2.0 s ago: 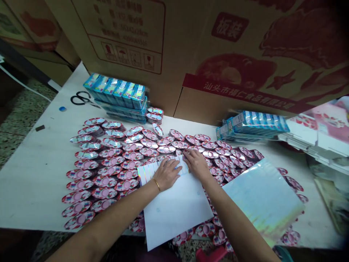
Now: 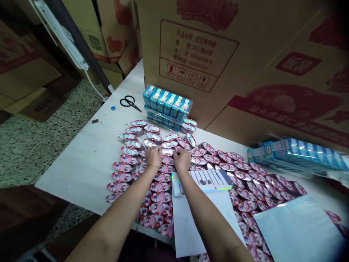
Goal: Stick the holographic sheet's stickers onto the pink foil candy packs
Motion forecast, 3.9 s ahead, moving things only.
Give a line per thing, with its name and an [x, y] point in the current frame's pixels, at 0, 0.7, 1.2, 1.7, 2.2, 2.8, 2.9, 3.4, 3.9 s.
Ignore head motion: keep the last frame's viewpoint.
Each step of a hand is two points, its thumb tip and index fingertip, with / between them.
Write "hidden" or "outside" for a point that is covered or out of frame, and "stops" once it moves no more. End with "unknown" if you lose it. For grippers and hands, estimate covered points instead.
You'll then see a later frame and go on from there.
holographic sticker strip: hidden hidden hidden [231, 164] [194, 155] [184, 151] stops
left hand: [162, 149]/[161, 151] [208, 173]/[202, 167] [210, 174]/[207, 172] [207, 162]/[209, 165] [187, 157]/[186, 159] [178, 147]/[177, 147] [177, 146]/[176, 146] [212, 178]/[207, 171] [200, 172]/[193, 159]
right hand: [176, 150]/[175, 153] [226, 164]/[219, 159] [224, 176]/[219, 168] [238, 163]/[236, 168] [200, 153]/[201, 157] [190, 153]/[190, 155] [189, 153]/[190, 154] [228, 168]/[223, 165] [243, 180]/[241, 182]

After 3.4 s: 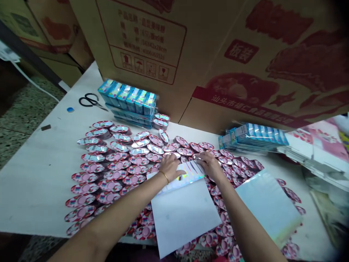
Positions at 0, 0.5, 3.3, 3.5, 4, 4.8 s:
holographic sticker sheet: [268, 206] [268, 206] [268, 206] [263, 212] [254, 205] [270, 216]
left hand: [184, 172]/[179, 165] [168, 169]/[162, 157] unknown
right hand: [198, 160]/[194, 157] [210, 169]/[209, 170] outside [309, 257]/[300, 240] [291, 206]/[294, 197] [301, 195]/[290, 186]

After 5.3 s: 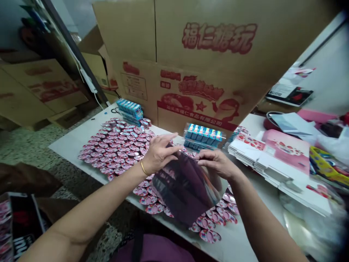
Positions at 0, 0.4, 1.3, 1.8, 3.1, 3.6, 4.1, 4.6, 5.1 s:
holographic sticker sheet: [188, 186] [166, 197] [111, 160] [122, 157] [120, 155] [120, 155] [120, 155] [117, 156] [123, 158]
holographic sticker strip: hidden hidden hidden hidden [99, 128] [105, 129] [107, 130] [104, 127] [104, 127]
left hand: [176, 157]/[180, 147] [157, 163]/[160, 162] [108, 145]/[107, 149] [115, 144]/[114, 148] [104, 133]/[107, 136] [108, 132]/[110, 131] [109, 133]/[109, 131] [110, 140]/[111, 138] [113, 145]/[114, 142]
right hand: [197, 162]/[194, 162] [172, 165]/[170, 160] [119, 141]/[129, 144] [123, 140]/[126, 139] [109, 132]/[111, 135] [115, 132]/[116, 134] [116, 133]/[118, 133] [118, 136]/[119, 136] [117, 146]/[116, 145]

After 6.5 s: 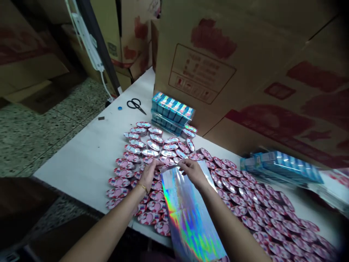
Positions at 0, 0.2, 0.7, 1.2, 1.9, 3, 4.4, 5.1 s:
holographic sticker sheet: [194, 211] [194, 211] [194, 211] [194, 211] [195, 210] [198, 211] [200, 204] [196, 207]
holographic sticker strip: [170, 167] [166, 166] [149, 153] [151, 160] [154, 153] stops
holographic sticker strip: hidden hidden hidden hidden hidden [176, 175] [184, 147] [183, 154]
left hand: [156, 161]/[164, 164] [157, 162]/[160, 163] [145, 152]/[143, 148] [146, 159]/[146, 154] [169, 173]/[167, 167] [172, 167]/[172, 170] [180, 144]/[179, 145] [182, 158]/[179, 154]
right hand: [179, 163]/[179, 167] [172, 164]/[173, 167] [157, 154]/[156, 156] [158, 160]/[158, 163] [185, 165]/[181, 161] [177, 175]/[175, 171] [191, 149]/[189, 152] [196, 155]/[194, 155]

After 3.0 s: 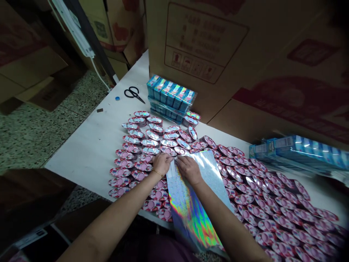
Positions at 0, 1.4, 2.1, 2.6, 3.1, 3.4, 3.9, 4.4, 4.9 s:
holographic sticker sheet: [199, 200] [201, 193] [197, 195] [205, 198] [207, 203] [210, 203] [216, 202] stops
holographic sticker strip: [176, 164] [185, 136] [183, 143] stops
left hand: [172, 157]/[172, 160] [181, 132]/[180, 133] [183, 148]/[179, 144] [179, 161]/[177, 156] [185, 158]/[184, 162] [188, 158]/[186, 163] [187, 160]/[185, 165] [187, 161]/[184, 164] [183, 160]/[182, 164]
right hand: [178, 164]/[175, 161] [193, 137]/[190, 140] [198, 144]/[196, 144] [182, 155]/[183, 155] [188, 160]/[187, 158] [194, 165]/[190, 159] [199, 168]/[196, 165] [194, 167]/[190, 162] [202, 162]/[199, 163]

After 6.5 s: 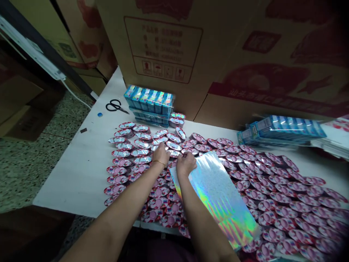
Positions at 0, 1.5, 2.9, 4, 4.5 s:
holographic sticker strip: hidden [194, 160] [192, 144] stops
left hand: [169, 151]/[166, 149] [183, 160]/[186, 163] [184, 148]/[184, 146] [187, 154]/[191, 159] [185, 151]/[184, 154]
right hand: [182, 153]/[182, 153] [207, 160]/[206, 162] [202, 142]/[197, 142] [207, 152]/[207, 156] [199, 149]/[198, 151]

